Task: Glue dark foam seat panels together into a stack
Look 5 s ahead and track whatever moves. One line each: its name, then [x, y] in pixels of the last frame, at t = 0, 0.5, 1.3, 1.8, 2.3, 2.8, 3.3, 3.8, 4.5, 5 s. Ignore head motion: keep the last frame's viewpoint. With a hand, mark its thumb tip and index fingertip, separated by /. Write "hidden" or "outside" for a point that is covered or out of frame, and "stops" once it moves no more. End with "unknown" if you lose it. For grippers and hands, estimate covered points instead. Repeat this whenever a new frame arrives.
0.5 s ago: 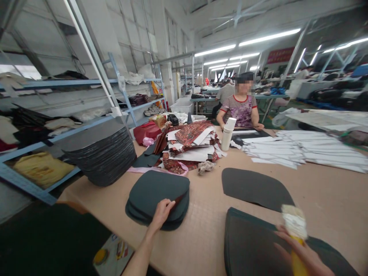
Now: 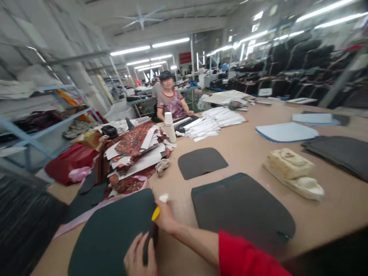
yellow-handled glue brush: [159, 209] [208, 181] [282, 186] [266, 150] [200, 151] [186, 159] [183, 152] [188, 147] [217, 139] [223, 143]
dark green foam panel: [114, 234] [174, 223] [236, 213] [241, 214] [228, 206] stops
left hand: [154, 244]/[153, 239] [152, 254]/[145, 239] [218, 229]/[202, 216] [206, 190]/[203, 183] [207, 178]/[205, 172] [205, 176]/[205, 172] [203, 175]/[204, 172] [188, 167]/[187, 162] stops
right hand: [151, 218]/[150, 210] [204, 194]/[196, 184] [273, 192]/[268, 183] [262, 146]/[254, 153] [196, 153]/[196, 155] [184, 162]/[183, 163] [180, 153]/[181, 155] [185, 148]/[185, 148] [214, 140]/[215, 141] [221, 144]/[221, 146]

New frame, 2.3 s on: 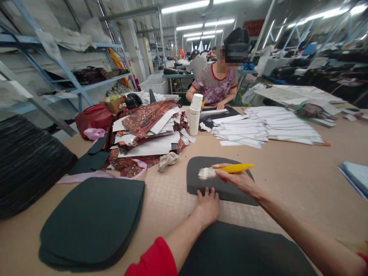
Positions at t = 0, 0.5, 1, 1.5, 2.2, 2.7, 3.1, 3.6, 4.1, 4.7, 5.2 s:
yellow-handled glue brush: [224, 169] [197, 167] [198, 153] [206, 149] [259, 155] [266, 167] [286, 198] [206, 180] [301, 192] [345, 208] [335, 184]
dark gray foam panel: [221, 182] [221, 182] [221, 182] [221, 182] [221, 182] [221, 182] [221, 182] [221, 182] [221, 182] [218, 172] [239, 164]
left hand: [217, 207]/[218, 195] [215, 203]/[217, 194] [212, 200]/[216, 193] [197, 175]/[198, 167] [197, 175]/[200, 166] [198, 174]/[201, 166] [198, 173]/[201, 167] [188, 179]/[196, 173] [204, 185]/[208, 177] [218, 182]/[219, 183] [222, 169]/[224, 169]
right hand: [216, 171]/[214, 170] [192, 170]/[191, 169] [193, 153]/[194, 155] [203, 149]/[202, 149] [252, 154]/[252, 156] [262, 166]/[260, 168] [273, 193]/[271, 193] [201, 179]/[202, 183] [285, 186]/[293, 202] [327, 197]/[313, 195] [302, 188]/[302, 170]

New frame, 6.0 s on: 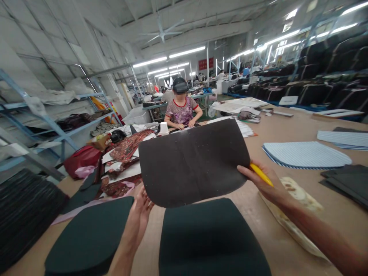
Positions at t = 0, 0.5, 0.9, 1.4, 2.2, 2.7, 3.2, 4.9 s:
yellow-handled glue brush: [257, 172] [249, 151] [209, 157] [304, 200] [271, 249] [272, 252] [267, 246] [258, 242]
dark gray foam panel: [194, 163] [216, 161] [163, 160] [222, 156] [202, 227] [206, 237] [203, 236] [205, 234]
left hand: [138, 191]/[147, 182] [150, 192]/[138, 177] [130, 198]/[120, 188] outside/[198, 248] [168, 252]/[149, 225] [173, 263]/[152, 235] [173, 262]/[153, 234] unknown
right hand: [238, 167]/[234, 159] [239, 157]/[236, 153] [193, 162]/[199, 158] [265, 187]/[278, 184] [248, 244]/[257, 246] [252, 251]/[257, 244] [249, 244]/[253, 239] [247, 247]/[243, 237]

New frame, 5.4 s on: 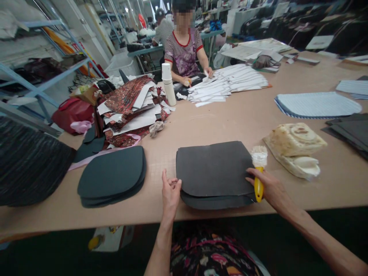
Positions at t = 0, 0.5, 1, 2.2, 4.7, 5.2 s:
yellow-handled glue brush: [259, 173] [259, 173] [259, 173] [267, 182] hidden [253, 159]
dark gray foam panel: [214, 169] [214, 173] [214, 174] [215, 177] [239, 152] [211, 158]
left hand: [179, 180]/[165, 170] [180, 184]/[166, 170] [180, 188]/[168, 170] [183, 190]/[191, 185] [233, 141]/[232, 143] [226, 148]/[230, 134]
right hand: [248, 179]/[247, 172] [247, 180]/[247, 172] [247, 180]/[247, 173] [256, 181]/[251, 178] unknown

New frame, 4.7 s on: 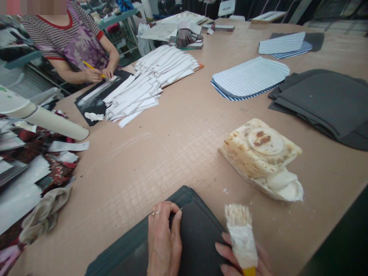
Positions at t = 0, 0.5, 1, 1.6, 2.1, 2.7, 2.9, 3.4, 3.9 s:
yellow-handled glue brush: hidden [222, 263] outside outside outside outside outside outside outside
dark gray foam panel: [193, 249] outside outside outside outside outside outside outside outside
left hand: [177, 213]/[177, 216] outside/[153, 243] outside outside outside outside outside stops

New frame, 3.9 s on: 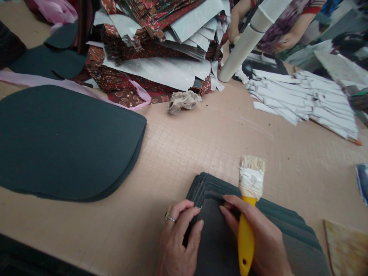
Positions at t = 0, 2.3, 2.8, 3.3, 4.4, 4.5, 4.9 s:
yellow-handled glue brush: [249, 212] outside outside hidden outside outside outside
dark gray foam panel: [236, 253] [291, 263] outside outside outside outside outside
right hand: [228, 211]/[224, 202] outside outside unknown

